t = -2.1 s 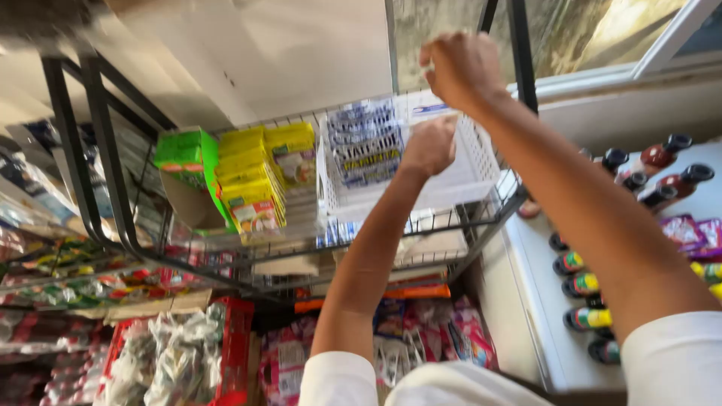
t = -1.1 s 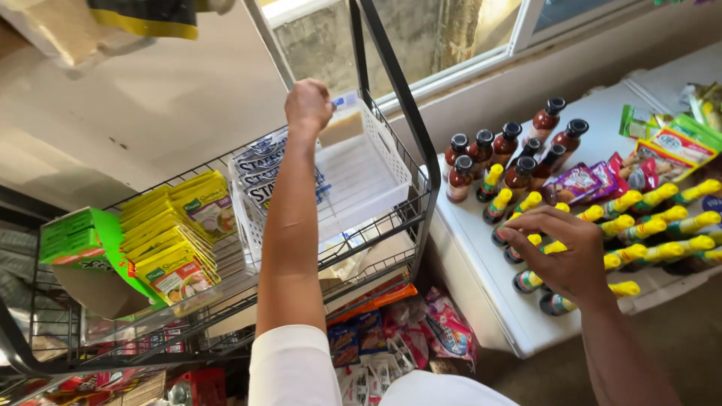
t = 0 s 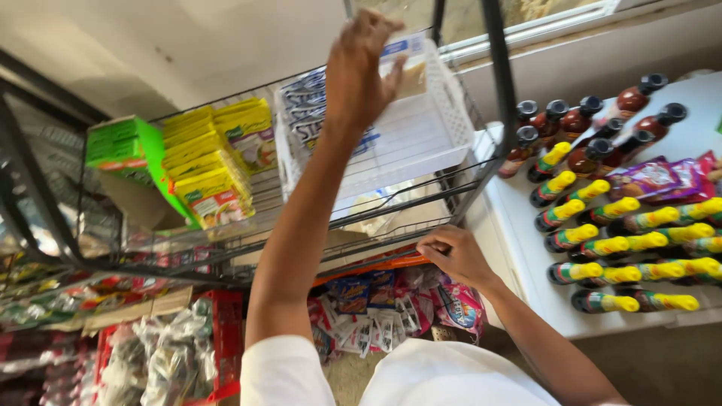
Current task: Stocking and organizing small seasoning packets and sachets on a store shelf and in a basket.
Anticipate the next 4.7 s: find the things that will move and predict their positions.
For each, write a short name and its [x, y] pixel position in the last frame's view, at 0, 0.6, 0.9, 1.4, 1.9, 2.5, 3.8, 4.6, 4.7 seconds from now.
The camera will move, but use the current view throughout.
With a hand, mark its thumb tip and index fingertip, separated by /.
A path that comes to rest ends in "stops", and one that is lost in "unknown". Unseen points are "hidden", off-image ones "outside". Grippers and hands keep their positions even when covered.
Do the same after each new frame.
clear sesame seed packet with blue label: hidden [363, 232] [360, 259] [384, 260] [344, 310] [391, 268] [388, 72] [395, 84] [395, 84]
left hand: [401, 62]/[398, 28] [336, 280]/[336, 275] [348, 272]/[360, 274] [357, 290]/[349, 271] [328, 306]/[358, 291] [380, 268]/[386, 257] [402, 127]/[403, 101] [349, 243]/[348, 231] [350, 253]/[352, 244]
right hand: [419, 248]/[420, 244] [357, 233]/[363, 226] [364, 273]/[363, 270] [382, 273]/[382, 263] [372, 312]/[358, 291] [404, 254]/[391, 248] [399, 33]/[399, 37] [361, 260]/[368, 249] [361, 287]/[359, 283]

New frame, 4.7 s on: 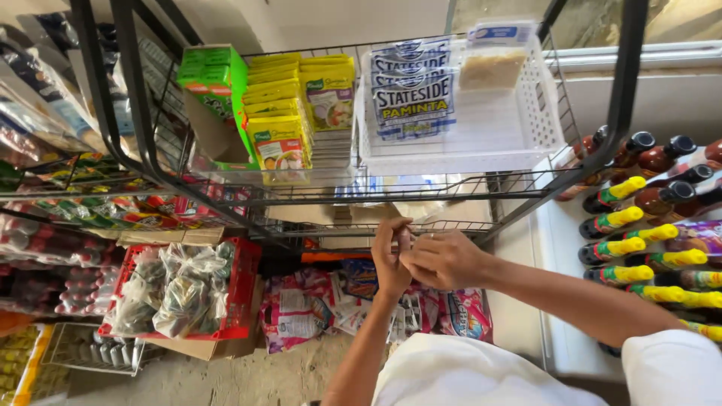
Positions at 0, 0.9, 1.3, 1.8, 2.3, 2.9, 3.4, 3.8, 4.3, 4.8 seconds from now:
clear sesame seed packet with blue label: hidden [405, 238] [411, 249] [439, 235] [425, 255] [427, 252] [396, 260] [402, 253] [496, 129] [490, 59]
left hand: [405, 230]/[409, 221] [396, 234]/[420, 224] [417, 250]/[418, 228] [348, 349]/[364, 269] outside [386, 353]/[336, 289] [383, 269]/[407, 251] [398, 266]/[412, 248] [472, 159]/[475, 142] [502, 130]/[500, 122]
right hand: [410, 265]/[410, 261] [404, 281]/[395, 264] [448, 244]/[455, 225] [464, 255]/[454, 242] [461, 259]/[450, 246] [462, 260]/[455, 254] [402, 291]/[394, 251] [421, 263]/[421, 223] [527, 119]/[524, 99] [515, 42]/[501, 38]

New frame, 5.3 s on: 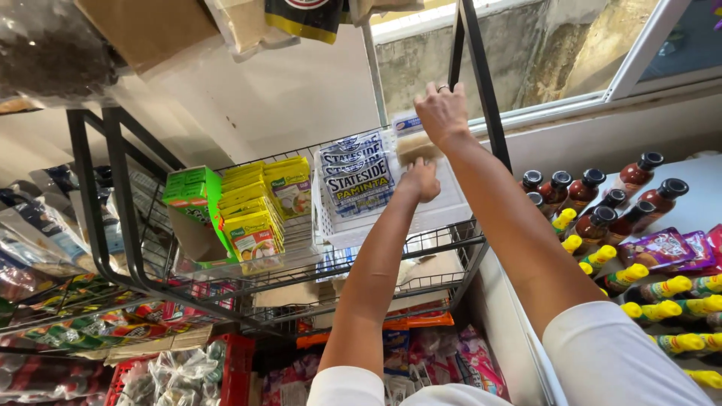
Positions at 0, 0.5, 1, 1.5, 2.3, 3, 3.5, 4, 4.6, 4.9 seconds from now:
clear sesame seed packet with blue label: hidden hidden hidden [389, 277] [377, 288] [401, 325] [391, 201] [409, 142] [412, 135] [417, 130]
left hand: [437, 182]/[431, 161] [437, 179]/[432, 160] [394, 215]/[398, 196] [378, 329]/[378, 322] [367, 291]/[387, 283] [395, 330]/[414, 321] [401, 223]/[412, 205] [381, 171]/[365, 153] [435, 181]/[435, 158] [437, 172]/[431, 147]
right hand: [430, 109]/[427, 107] [433, 110]/[430, 108] [392, 160]/[394, 152] [391, 286]/[400, 256] [376, 309]/[378, 281] [396, 309]/[390, 290] [407, 184]/[406, 169] [414, 125]/[410, 121] [429, 113]/[428, 112] [434, 111]/[429, 112]

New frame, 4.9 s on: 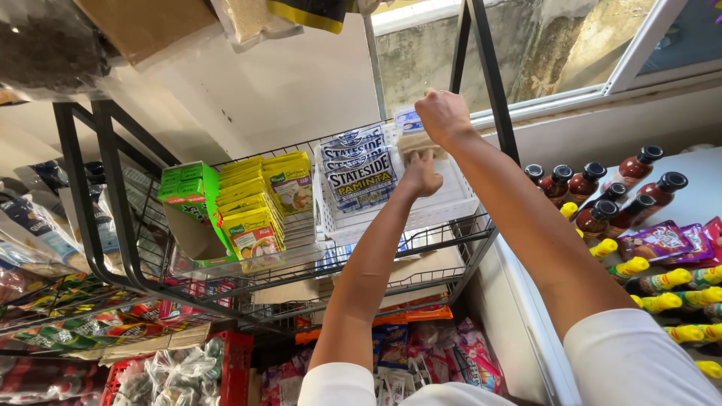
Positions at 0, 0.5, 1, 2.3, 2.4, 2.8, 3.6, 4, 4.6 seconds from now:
clear sesame seed packet with blue label: [417, 134] [420, 142] [399, 148] [399, 148] [399, 148] [399, 148] [399, 148] [399, 148] hidden
clear sesame seed packet with blue label: hidden hidden hidden [379, 284] [383, 288] [388, 303] [396, 321] [391, 250] [408, 143]
left hand: [438, 176]/[431, 151] [432, 177]/[444, 164] [380, 314]/[389, 306] [359, 291]/[389, 279] [368, 294]/[391, 282] [380, 308]/[396, 298] [373, 293]/[382, 305] [391, 260]/[390, 254] [411, 175]/[405, 166]
right hand: [435, 115]/[430, 116] [432, 119]/[421, 110] [386, 318]/[386, 318] [380, 320]/[370, 294] [386, 315]/[373, 299] [399, 318]/[392, 288] [396, 306]/[410, 303] [405, 230]/[391, 226] [408, 128]/[406, 125]

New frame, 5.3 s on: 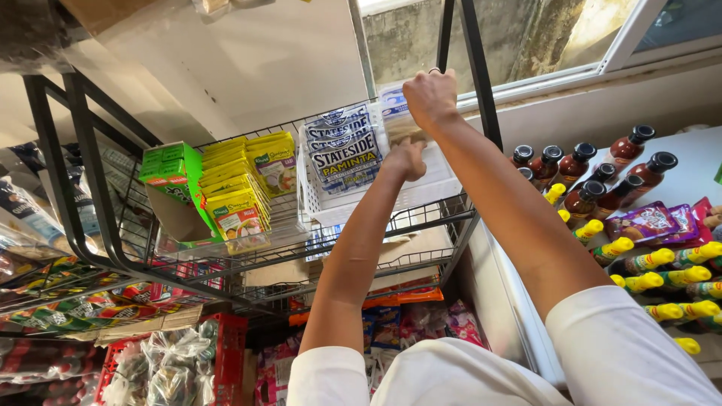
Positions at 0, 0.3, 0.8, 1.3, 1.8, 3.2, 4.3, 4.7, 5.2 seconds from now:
clear sesame seed packet with blue label: hidden hidden hidden hidden hidden [357, 289] [383, 294] [378, 263] [404, 267]
left hand: [422, 165]/[425, 143] [416, 163]/[422, 144] [422, 161]/[430, 138] [427, 153]/[426, 141] [378, 301]/[378, 296] [356, 290]/[378, 276] [390, 297]/[391, 295] [396, 309]/[382, 277] [396, 284]/[397, 273]
right hand: [420, 99]/[417, 101] [422, 103]/[417, 101] [427, 105]/[424, 99] [388, 121]/[388, 122] [390, 254]/[390, 251] [360, 297]/[358, 258] [383, 299]/[379, 280] [385, 263]/[387, 253] [402, 261]/[398, 249]

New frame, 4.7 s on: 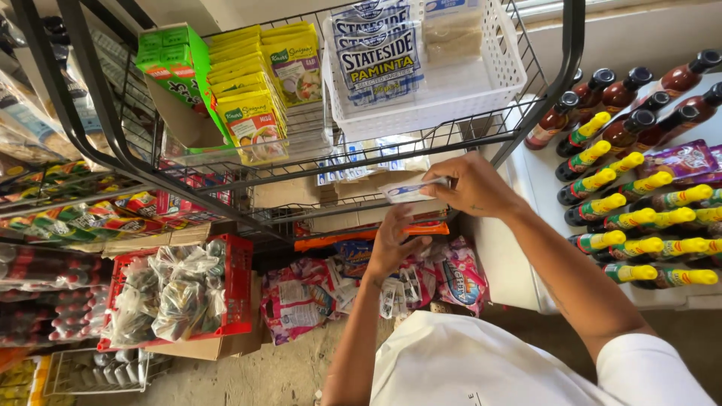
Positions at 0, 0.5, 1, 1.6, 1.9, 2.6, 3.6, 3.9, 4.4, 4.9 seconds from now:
clear sesame seed packet with blue label: [415, 192] [444, 197] [477, 61] [452, 30] [447, 17] [448, 15] [456, 40] stops
clear sesame seed packet with blue label: hidden hidden hidden hidden hidden hidden hidden hidden [388, 201] [414, 230]
left hand: [426, 240]/[410, 207] [432, 215]/[433, 203] [457, 101]/[447, 97] [456, 73]/[459, 70] [462, 72]/[463, 52] [460, 68]/[462, 62] [389, 190]/[389, 185] [383, 232]/[385, 234] [375, 198]/[407, 183] [398, 210]/[418, 191]
right hand: [425, 191]/[426, 181] [448, 190]/[444, 176] [496, 46]/[493, 23] [469, 13]/[450, 3] outside [473, 16]/outside [410, 180]/[411, 179] [416, 177]/[418, 167] [399, 230]/[391, 205] [424, 229]/[430, 194]

